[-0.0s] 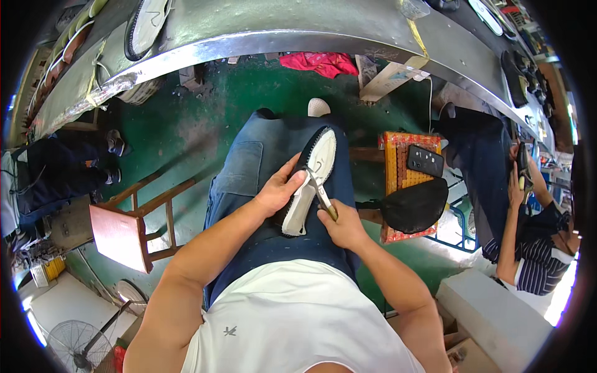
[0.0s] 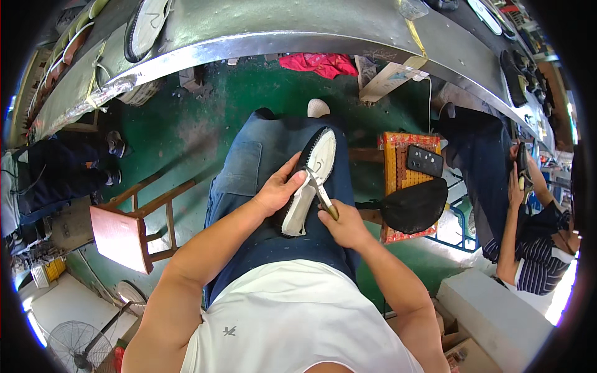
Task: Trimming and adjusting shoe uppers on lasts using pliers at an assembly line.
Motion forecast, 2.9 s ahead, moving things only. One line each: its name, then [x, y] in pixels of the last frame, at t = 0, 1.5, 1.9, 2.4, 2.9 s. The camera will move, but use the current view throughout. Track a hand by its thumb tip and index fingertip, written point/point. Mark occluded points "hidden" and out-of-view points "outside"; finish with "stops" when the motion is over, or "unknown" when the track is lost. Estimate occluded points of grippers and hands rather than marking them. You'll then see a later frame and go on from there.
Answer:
metal lasting pliers: [322, 194] [328, 211] [310, 215] [330, 226] [351, 208]
left hand: [303, 172]/[302, 156] [308, 183]/[299, 159] [310, 182]/[300, 162] [299, 217]/[291, 183] [284, 199]/[288, 170]
right hand: [325, 212]/[331, 211] [337, 227]/[345, 226] [319, 231]/[333, 217] [339, 239]/[346, 246] [349, 212]/[342, 222]

